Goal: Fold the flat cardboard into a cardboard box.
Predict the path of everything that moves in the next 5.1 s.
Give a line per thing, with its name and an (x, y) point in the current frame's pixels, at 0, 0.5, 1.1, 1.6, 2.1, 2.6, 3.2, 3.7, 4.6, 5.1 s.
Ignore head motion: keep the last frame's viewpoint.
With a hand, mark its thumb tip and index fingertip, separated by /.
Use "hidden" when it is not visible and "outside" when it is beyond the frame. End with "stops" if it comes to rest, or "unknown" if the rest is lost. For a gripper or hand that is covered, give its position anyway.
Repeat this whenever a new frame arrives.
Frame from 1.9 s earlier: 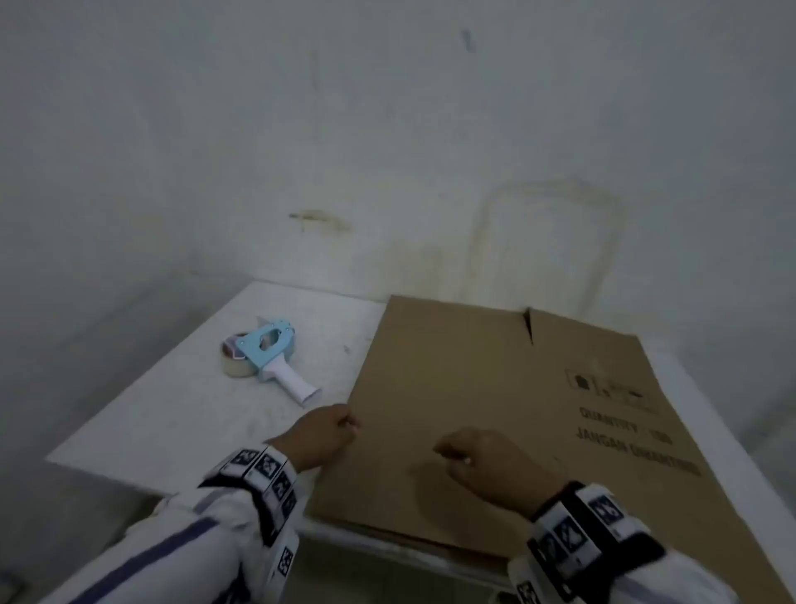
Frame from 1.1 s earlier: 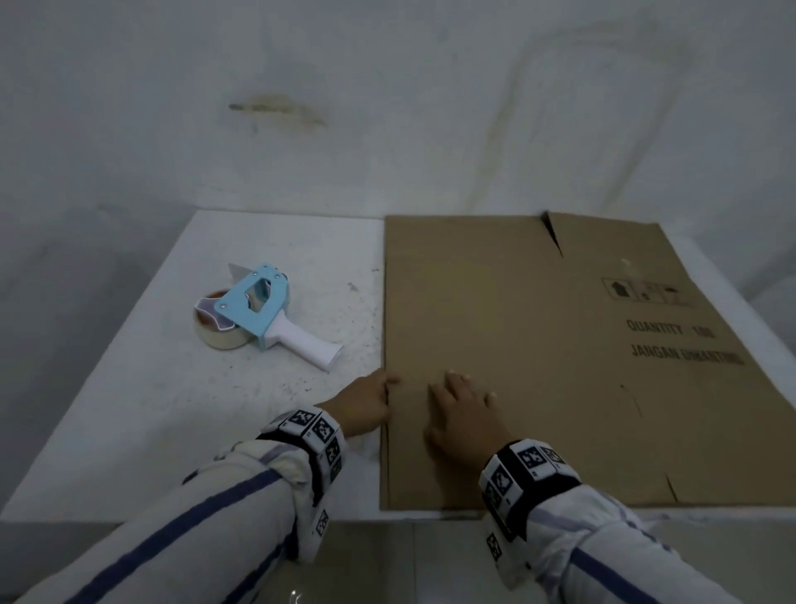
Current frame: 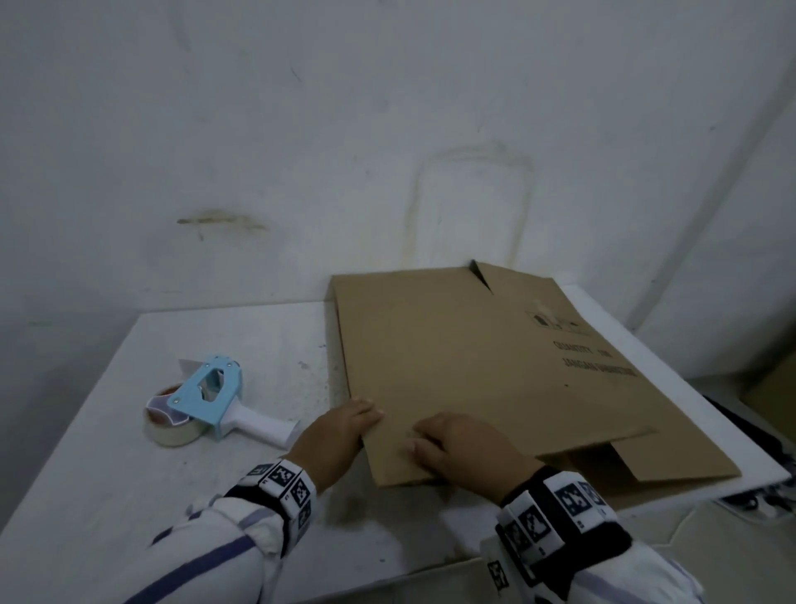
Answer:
brown cardboard box: (498, 367) (527, 350) (512, 302) (486, 280) (484, 281) (482, 280) (459, 292) (471, 311) (462, 315) (507, 271)
left hand: (356, 456)/(373, 430) (381, 398)/(375, 406) (370, 297)/(366, 302) (341, 254)/(342, 265) (351, 268)/(320, 258) (362, 270)/(328, 242) (368, 282)/(334, 240) (330, 258)/(341, 245) (338, 291)/(352, 259) (427, 286)/(411, 263)
right hand: (407, 439)/(413, 430) (493, 420)/(510, 355) (504, 346)/(533, 307) (482, 284)/(504, 246) (480, 275)/(491, 251) (434, 215)/(438, 159) (419, 223)/(416, 165) (455, 253)/(452, 246) (458, 277)/(434, 242) (439, 278)/(437, 273)

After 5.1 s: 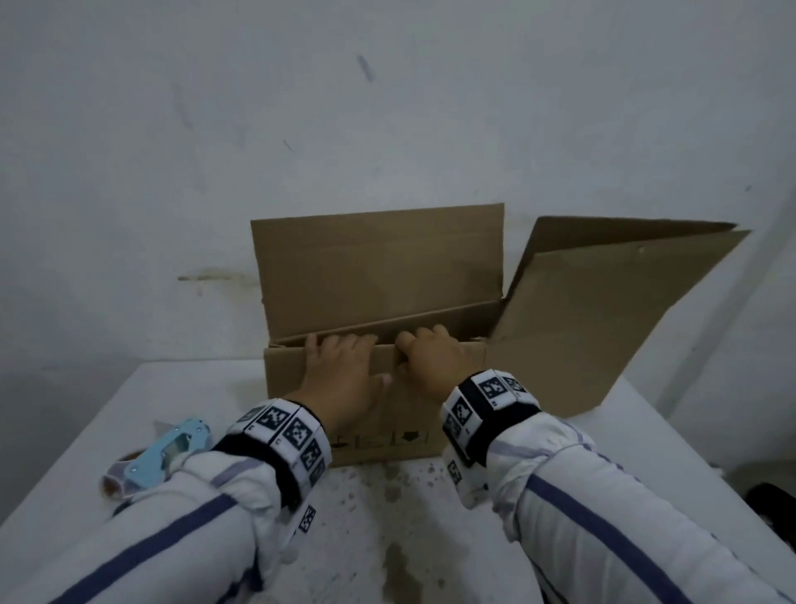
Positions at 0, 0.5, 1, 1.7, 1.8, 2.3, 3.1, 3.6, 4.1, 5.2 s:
brown cardboard box: (479, 355) (467, 352) (474, 367) (501, 382) (503, 386) (530, 401) (521, 421) (533, 425) (524, 434) (499, 441)
left hand: (387, 368)/(375, 340) (393, 345)/(375, 349) (388, 360)/(374, 366) (445, 388)/(412, 375) (483, 407)/(455, 385) (467, 404)/(443, 411) (431, 422)/(425, 428) (447, 435)/(431, 430) (406, 443)/(390, 441) (370, 416)/(359, 432)
right hand: (402, 359)/(404, 352) (496, 347)/(492, 348) (533, 375)/(530, 345) (515, 408)/(532, 398) (507, 412)/(531, 405) (599, 380)/(612, 354) (663, 395)/(626, 357) (670, 397)/(667, 391) (653, 409)/(683, 412) (657, 417)/(646, 413)

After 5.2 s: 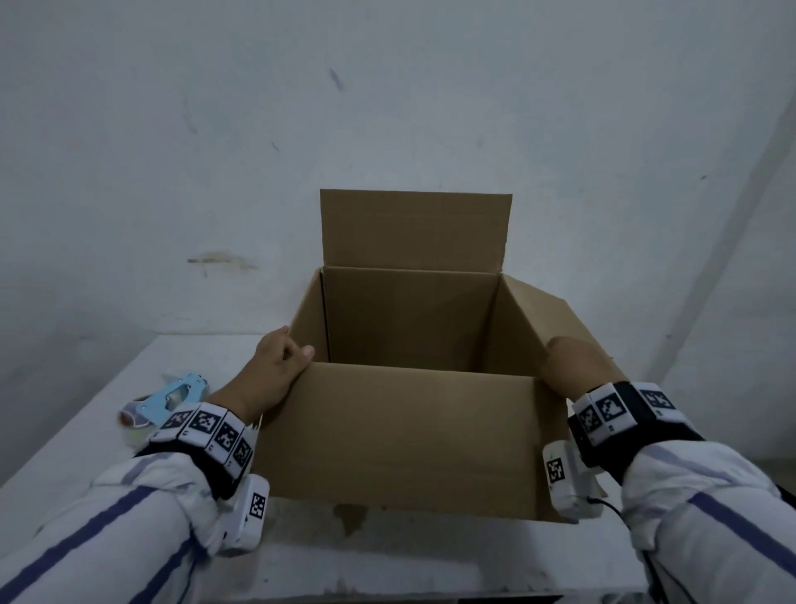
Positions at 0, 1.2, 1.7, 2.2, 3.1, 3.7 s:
brown cardboard box: (417, 374) (378, 369) (400, 377) (421, 376) (385, 381) (378, 401)
left hand: (311, 348)/(302, 360) (295, 347)/(282, 293) (321, 378)/(321, 331) (293, 373)/(319, 340) (262, 400)/(313, 338) (267, 381)/(299, 340)
right hand: (554, 360)/(552, 360) (506, 369)/(513, 376) (505, 373)/(520, 390) (580, 373)/(581, 376) (445, 372)/(450, 377) (407, 444)/(424, 375)

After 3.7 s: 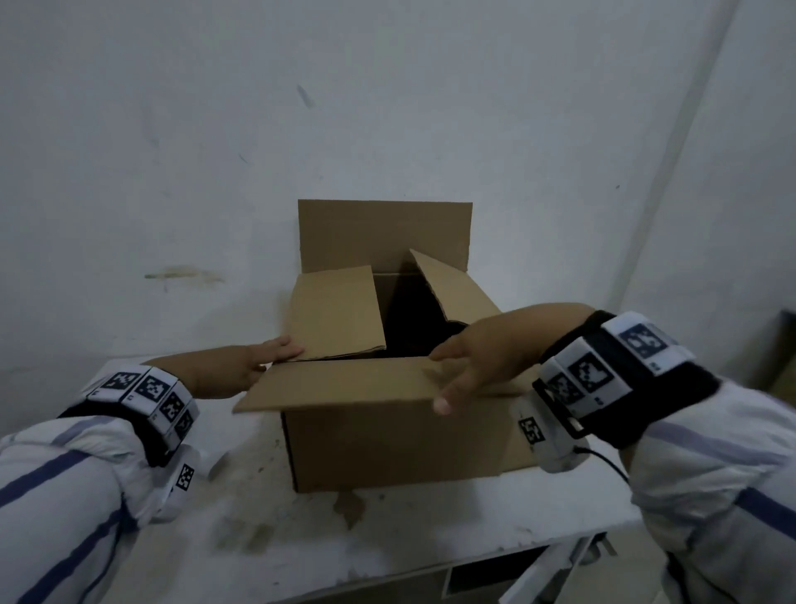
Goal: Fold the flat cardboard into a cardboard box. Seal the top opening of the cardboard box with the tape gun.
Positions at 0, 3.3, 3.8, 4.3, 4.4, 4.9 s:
brown cardboard box: (398, 380) (385, 389) (403, 381) stops
blue and white tape gun: (144, 420) (144, 420) (144, 420) (144, 420) (133, 424) (86, 351)
left hand: (277, 381)/(301, 340) (296, 308)/(310, 284) (178, 329)/(187, 308) (82, 460)/(69, 443) (90, 457)/(97, 443) (80, 416)/(95, 430)
right hand: (433, 410)/(429, 357) (364, 286)/(372, 279) (189, 295)/(190, 289) (161, 461)/(171, 446) (170, 462)/(180, 437) (133, 373)/(134, 379)

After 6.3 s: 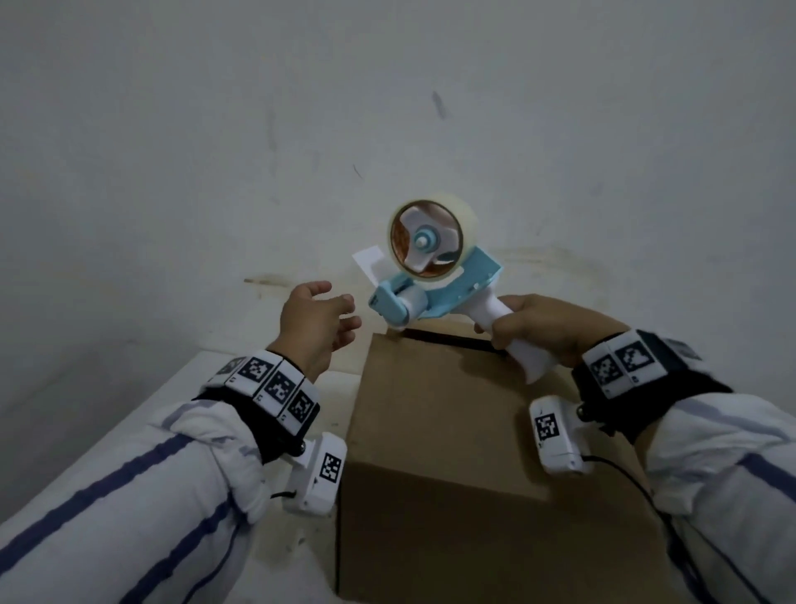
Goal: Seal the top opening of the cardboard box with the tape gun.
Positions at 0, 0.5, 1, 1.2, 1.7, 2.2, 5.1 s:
brown cardboard box: (491, 473) (491, 473) (491, 473) (491, 473) (491, 473) (491, 473) (476, 496)
blue and white tape gun: (445, 276) (421, 303) (417, 319) (418, 319) (426, 320) (426, 322) (483, 333)
left hand: (349, 298)/(331, 284) (346, 335)/(343, 333) (343, 356)/(337, 350) (345, 364)/(336, 356) (365, 385)/(365, 379) (358, 395)/(373, 379) (528, 422)/(479, 393)
right hand: (490, 343)/(481, 333) (488, 351)/(471, 344) (479, 360)/(453, 351) (475, 369)/(456, 353) (479, 376)/(471, 375) (476, 370)/(475, 370) (591, 391)/(559, 351)

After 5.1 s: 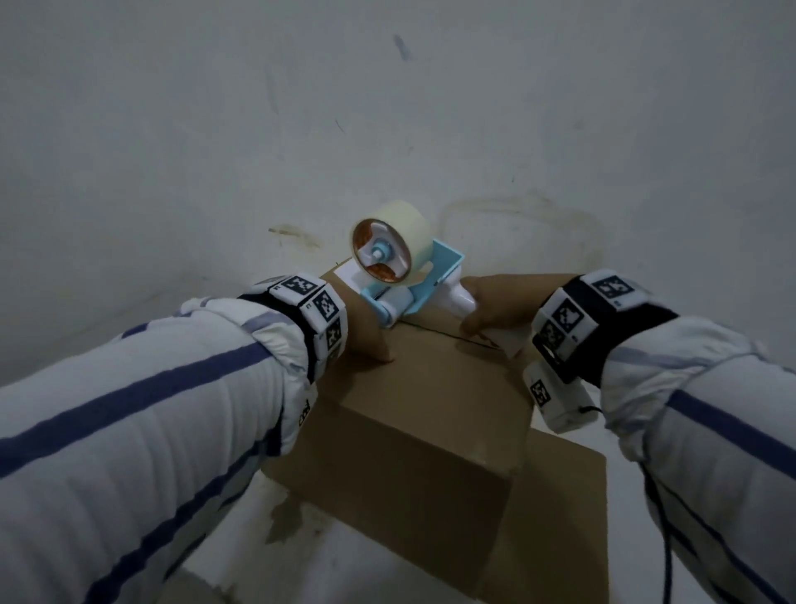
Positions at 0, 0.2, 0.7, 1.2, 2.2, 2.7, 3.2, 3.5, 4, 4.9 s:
brown cardboard box: (417, 436) (416, 432) (431, 432) (450, 448) hidden hidden (467, 442) (433, 431) (403, 420) (401, 411)
blue and white tape gun: (404, 274) (401, 274) (548, 305) (555, 305) (653, 305) (714, 305) (636, 255) (547, 245) (490, 240) (425, 232)
left hand: (383, 347)/(360, 320) (400, 360)/(368, 316) (407, 351)/(365, 329) (504, 367)/(473, 342) unknown
right hand: (460, 328)/(454, 291) (466, 332)/(456, 300) (630, 368)/(590, 322) (623, 373)/(610, 357) unknown

